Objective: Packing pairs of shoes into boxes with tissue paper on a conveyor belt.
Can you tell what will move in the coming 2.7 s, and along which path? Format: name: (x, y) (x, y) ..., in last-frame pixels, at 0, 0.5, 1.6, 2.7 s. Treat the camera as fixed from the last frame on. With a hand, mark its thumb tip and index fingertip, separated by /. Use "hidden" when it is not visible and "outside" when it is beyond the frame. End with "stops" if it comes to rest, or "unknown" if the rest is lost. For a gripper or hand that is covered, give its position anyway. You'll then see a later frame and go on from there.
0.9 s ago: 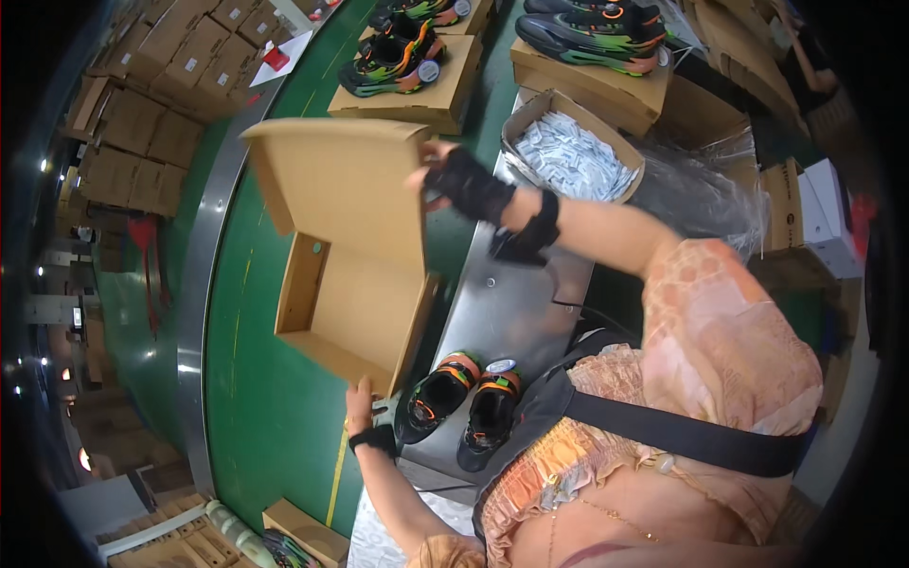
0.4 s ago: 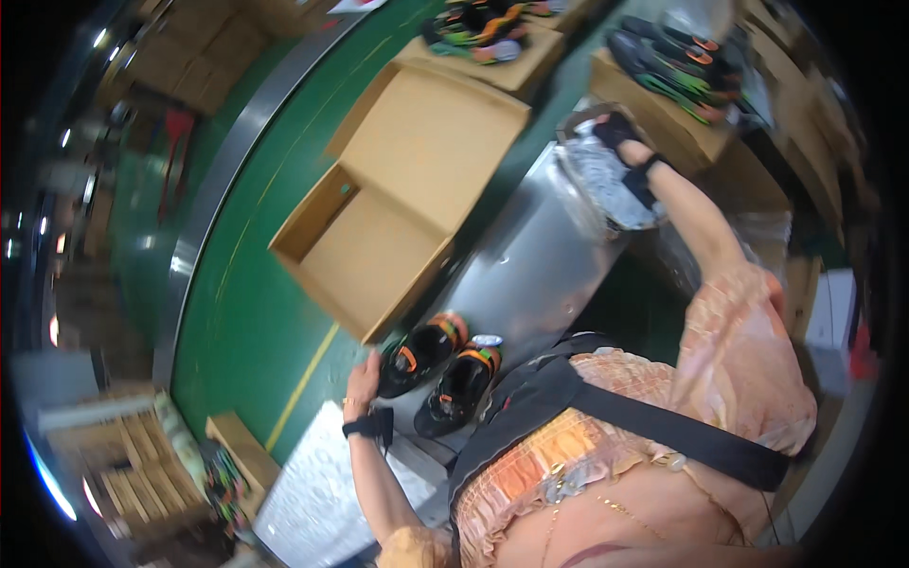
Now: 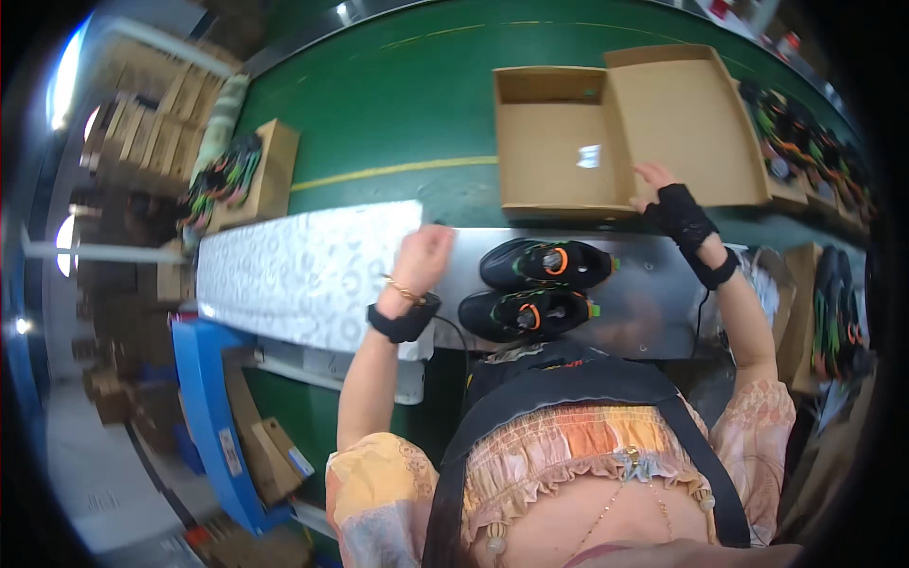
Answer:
brown cardboard shoe box: (619, 139) (601, 139) (667, 166) (667, 166)
white patterned tissue paper sheet: (305, 274) (317, 292) (558, 76) (604, 125)
left hand: (448, 234)/(448, 236) (365, 285)/(316, 264) (532, 47)/(507, 51) (467, 158)/(464, 155)
right hand: (639, 202)/(638, 164) (585, 219)/(576, 204) (574, 151)/(558, 134) (560, 317)/(566, 313)

